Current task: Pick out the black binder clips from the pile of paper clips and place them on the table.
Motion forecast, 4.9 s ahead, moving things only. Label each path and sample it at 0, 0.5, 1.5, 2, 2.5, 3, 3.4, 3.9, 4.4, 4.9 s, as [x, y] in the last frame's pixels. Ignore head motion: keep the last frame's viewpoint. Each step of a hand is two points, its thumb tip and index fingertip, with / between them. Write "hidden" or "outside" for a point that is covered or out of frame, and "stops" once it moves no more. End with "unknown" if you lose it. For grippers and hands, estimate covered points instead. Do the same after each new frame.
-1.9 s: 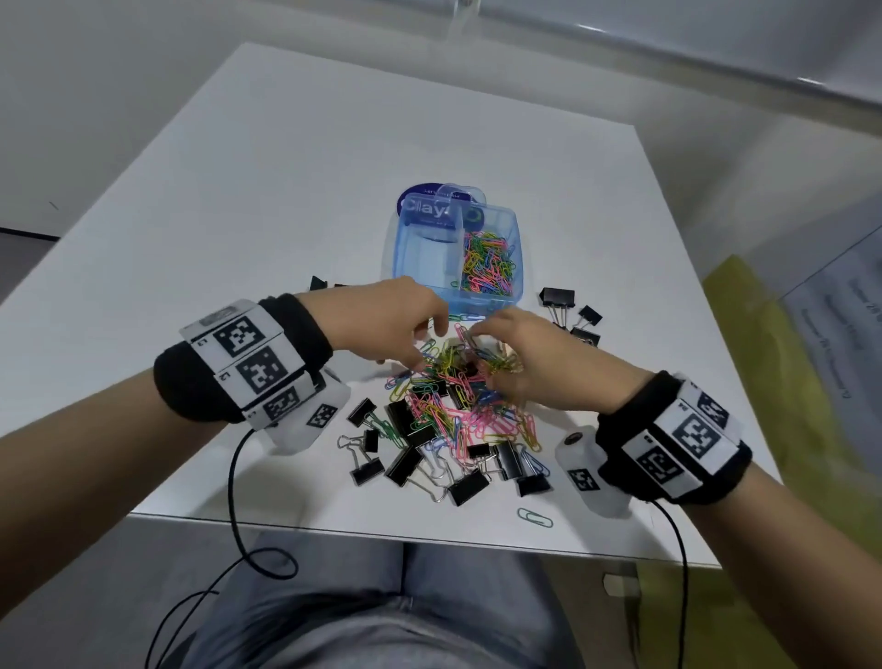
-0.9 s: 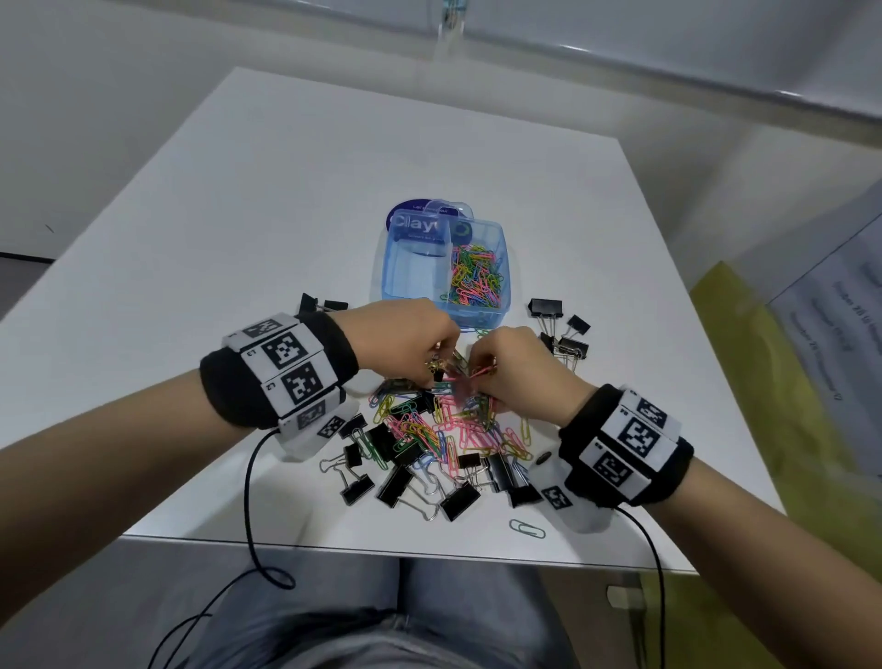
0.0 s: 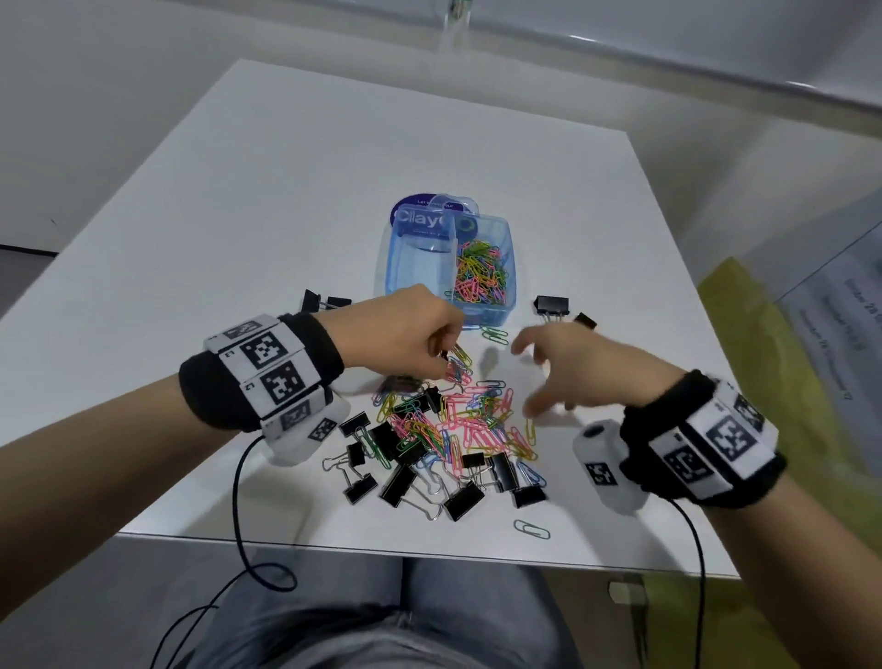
small black binder clip: hidden hidden hidden hidden hidden hidden hidden [493, 375] [535, 365] [539, 349]
small black binder clip: hidden hidden hidden hidden hidden hidden hidden hidden [430, 373] [364, 319]
bunch of colored paper clips: [480, 403] [467, 374] [485, 259] hidden hidden hidden hidden hidden hidden hidden
left hand: [443, 361]/[444, 347] [454, 344]/[430, 337] [360, 290]/[367, 294] [364, 379]/[378, 343] [413, 382]/[415, 342] [379, 464]/[411, 380] [439, 403]/[426, 365] [404, 373]/[445, 387] [428, 376]/[436, 366] [361, 290]/[359, 276]
right hand: [524, 414]/[512, 355] [455, 430]/[466, 358] [499, 251]/[496, 249] [518, 334]/[505, 304] [495, 438]/[481, 378] [500, 469]/[487, 412] [479, 435]/[470, 401] [509, 389]/[514, 381] [545, 365]/[541, 358] [540, 353]/[556, 355]

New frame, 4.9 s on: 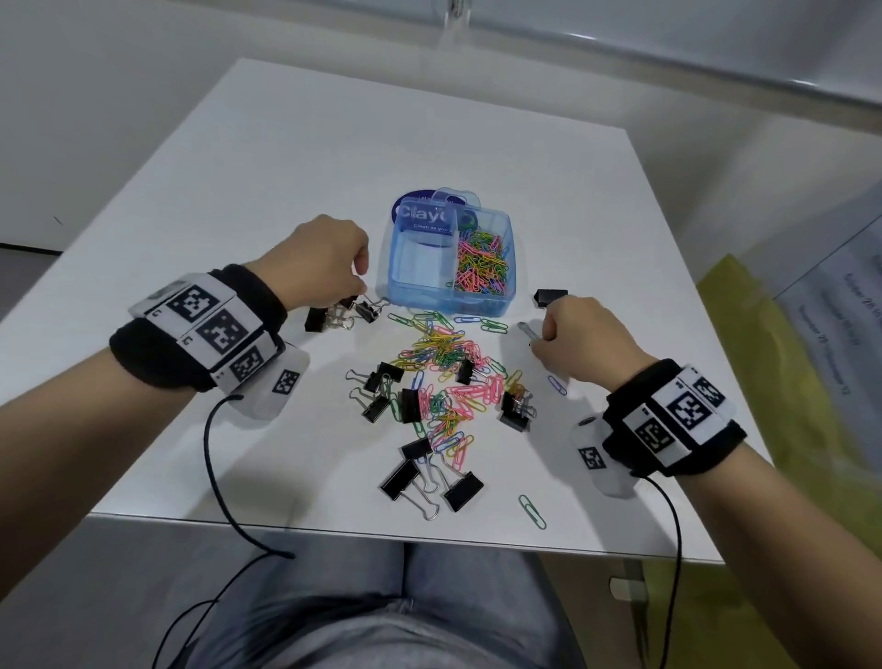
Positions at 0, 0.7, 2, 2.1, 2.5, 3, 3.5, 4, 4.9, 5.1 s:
black binder clip: [409, 406] [409, 406] [419, 404] [420, 396] [398, 328] [373, 304] [418, 297] [441, 294] [436, 285] [436, 284]
small black binder clip: [537, 341] hidden [518, 333] stops
black binder clip: [514, 419] [514, 419] [521, 396] [530, 379] [529, 386] [533, 390] [577, 379] stops
left hand: [363, 283]/[361, 269] [401, 370]/[402, 356] [408, 407]/[416, 385] [408, 400]/[420, 374] [397, 341]/[411, 321] [379, 321]/[387, 300] [421, 324]/[434, 299] [450, 322]/[460, 293] [441, 298]/[447, 282] [442, 299]/[449, 280]
right hand: [539, 344]/[554, 346] [484, 374]/[480, 363] [526, 400]/[519, 403] [533, 388]/[524, 388] [564, 349]/[567, 343] [531, 390]/[544, 385] [565, 350]/[559, 351] [458, 319]/[463, 339] [491, 293]/[483, 286] [491, 286]/[486, 283]

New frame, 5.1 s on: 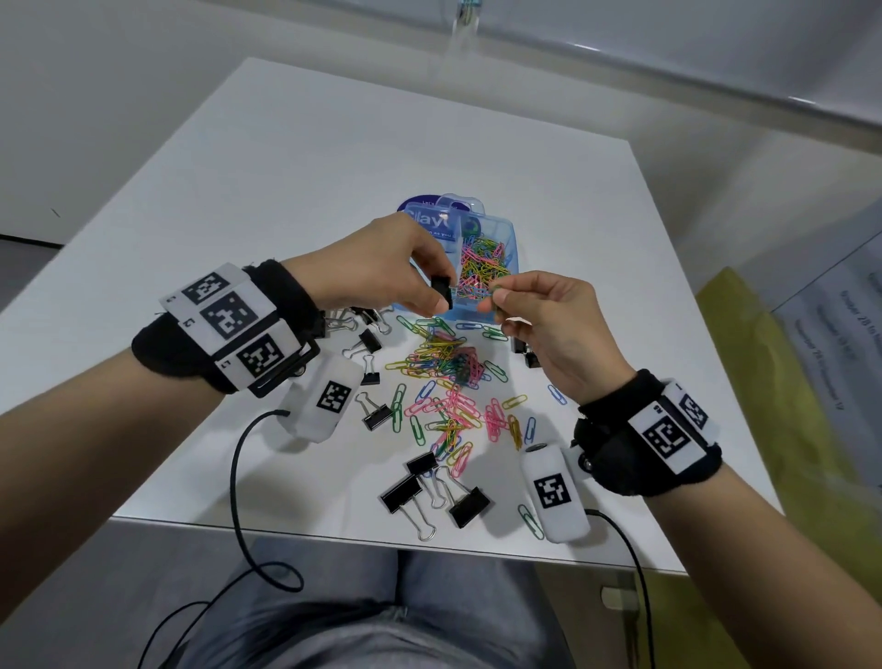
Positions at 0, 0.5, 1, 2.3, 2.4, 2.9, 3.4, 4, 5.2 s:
black binder clip: [441, 291] [443, 276] [440, 268] [418, 257] [398, 266] [341, 298] hidden hidden hidden
bunch of colored paper clips: hidden hidden hidden hidden hidden hidden [460, 390] [447, 398] [467, 361]
left hand: [446, 306]/[453, 287] [451, 294]/[457, 277] [442, 269]/[452, 257] [419, 243]/[426, 239] [401, 250]/[410, 251] [320, 289]/[328, 285] [400, 421]/[416, 395] [429, 373]/[424, 369] [416, 387]/[437, 342]
right hand: [495, 295]/[491, 292] [499, 278]/[500, 277] [491, 270]/[492, 270] [505, 273]/[499, 266] [512, 255]/[503, 248] [432, 357]/[394, 347] [532, 502]/[519, 448] [459, 448]/[437, 436] [471, 370]/[459, 373]

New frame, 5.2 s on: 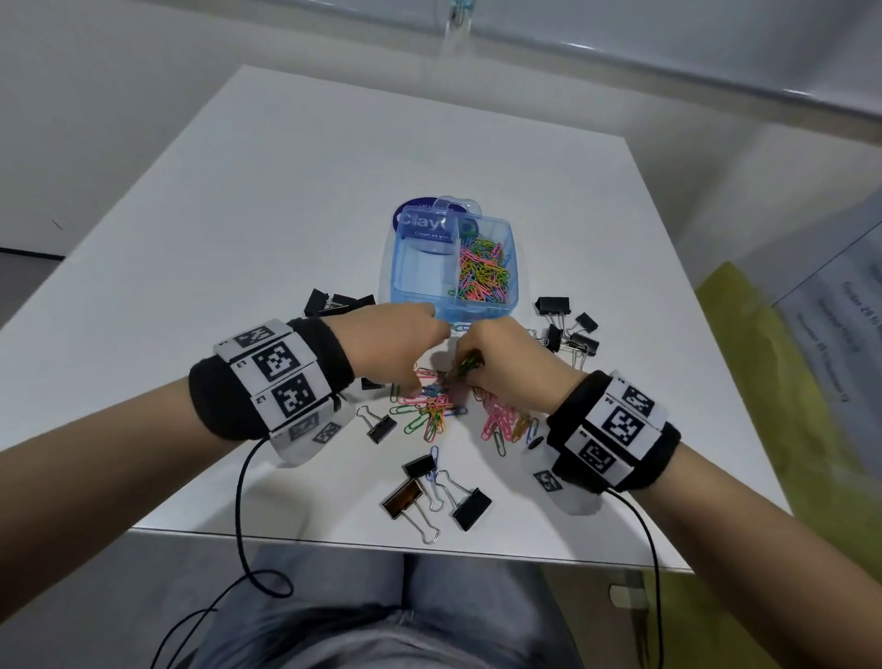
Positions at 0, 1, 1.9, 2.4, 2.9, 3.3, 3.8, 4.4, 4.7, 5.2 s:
medium black binder clip: [419, 466] [419, 466] [419, 466] [419, 466] [419, 466] [418, 459] [383, 422] [399, 405] stops
bunch of colored paper clips: [467, 363] [480, 273] hidden hidden hidden hidden hidden hidden hidden hidden
bunch of colored paper clips: hidden [442, 384] [457, 382] [444, 391] [512, 287] [485, 256] hidden hidden hidden hidden
bunch of colored paper clips: hidden hidden hidden hidden hidden hidden hidden [459, 393] [452, 391] [441, 384]
left hand: [417, 390]/[437, 344] [400, 407]/[428, 348] [431, 386]/[434, 347] [420, 411]/[435, 346] [443, 424]/[444, 386] [419, 455]/[430, 439] [384, 425]/[393, 392] [425, 380]/[414, 352] [402, 380]/[422, 357] [426, 295]/[422, 272]
right hand: [472, 372]/[459, 375] [504, 267]/[473, 271] [460, 402]/[471, 351] [452, 394]/[433, 384] [504, 306]/[497, 297] [495, 268]/[487, 251] [435, 456]/[400, 439] [471, 432]/[472, 363] [459, 403]/[479, 365] [444, 427]/[420, 367]

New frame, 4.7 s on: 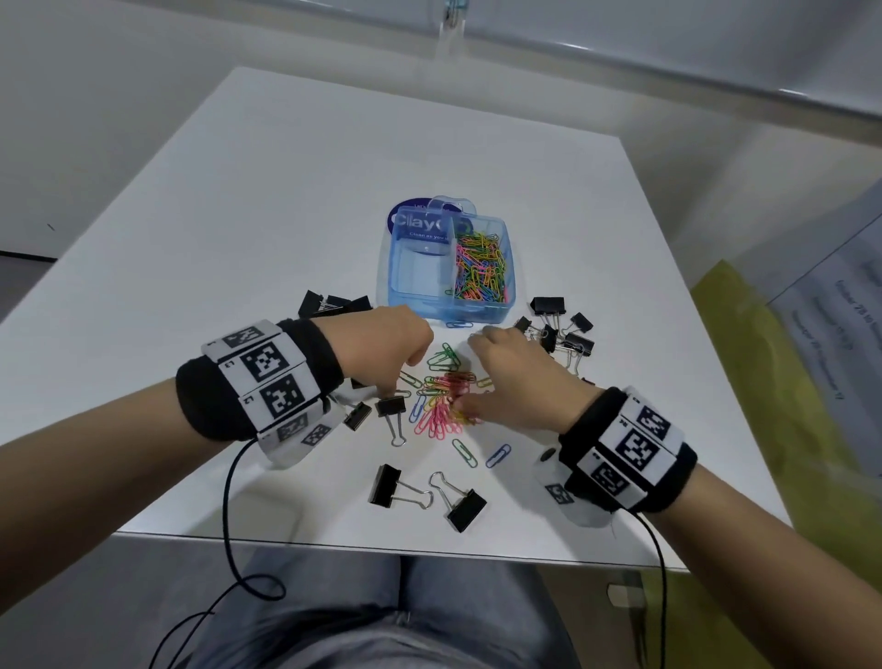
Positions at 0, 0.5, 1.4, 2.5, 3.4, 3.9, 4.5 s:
bunch of colored paper clips: [446, 392] [435, 385] [479, 271] hidden hidden hidden hidden
left hand: [397, 382]/[417, 358] [420, 296]/[416, 273] [375, 300]/[388, 317] [424, 418]/[429, 358] [446, 434]/[451, 383] [440, 393]/[452, 372] [420, 414]/[447, 367]
right hand: [454, 404]/[474, 366] [438, 429]/[415, 368] [484, 284]/[486, 290] [494, 454]/[482, 374] [517, 344]/[501, 356] [488, 305]/[483, 300] [460, 386]/[452, 384]

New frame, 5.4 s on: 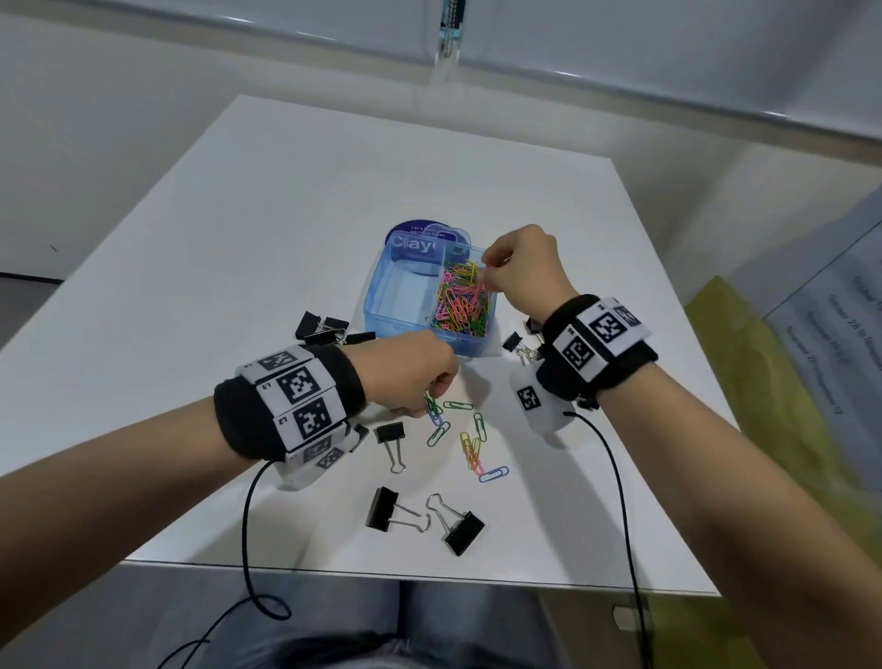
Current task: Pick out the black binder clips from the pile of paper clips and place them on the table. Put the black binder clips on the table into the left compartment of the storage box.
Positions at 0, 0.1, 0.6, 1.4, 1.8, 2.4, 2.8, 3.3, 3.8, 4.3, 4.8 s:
large black binder clip: [463, 532] [463, 532] [463, 532] [463, 532] [463, 532] [463, 532] [463, 532] [463, 532] [463, 532] [460, 540] [453, 415]
blue paper clip: [493, 473] [493, 473] [493, 473] [493, 473] [493, 473] [493, 473] [493, 475] [487, 470] [494, 285] hidden hidden
left hand: [415, 402]/[432, 396] [416, 397]/[430, 397] [418, 395]/[424, 399] [424, 391]/[426, 403] [424, 381]/[425, 387] [474, 340]/[461, 318] [438, 423]/[445, 395] [434, 396]/[435, 403] [452, 307]/[446, 309] [371, 292]/[347, 251] [343, 390]/[349, 344]
right hand: [485, 276]/[484, 270] [489, 272]/[486, 265] [471, 459]/[468, 414] [486, 404]/[482, 410] [476, 290]/[478, 275] [489, 422]/[482, 420] [508, 451]/[494, 458] [511, 455]/[502, 473] [498, 283]/[483, 280] [446, 544]/[442, 475] [451, 422]/[419, 394]

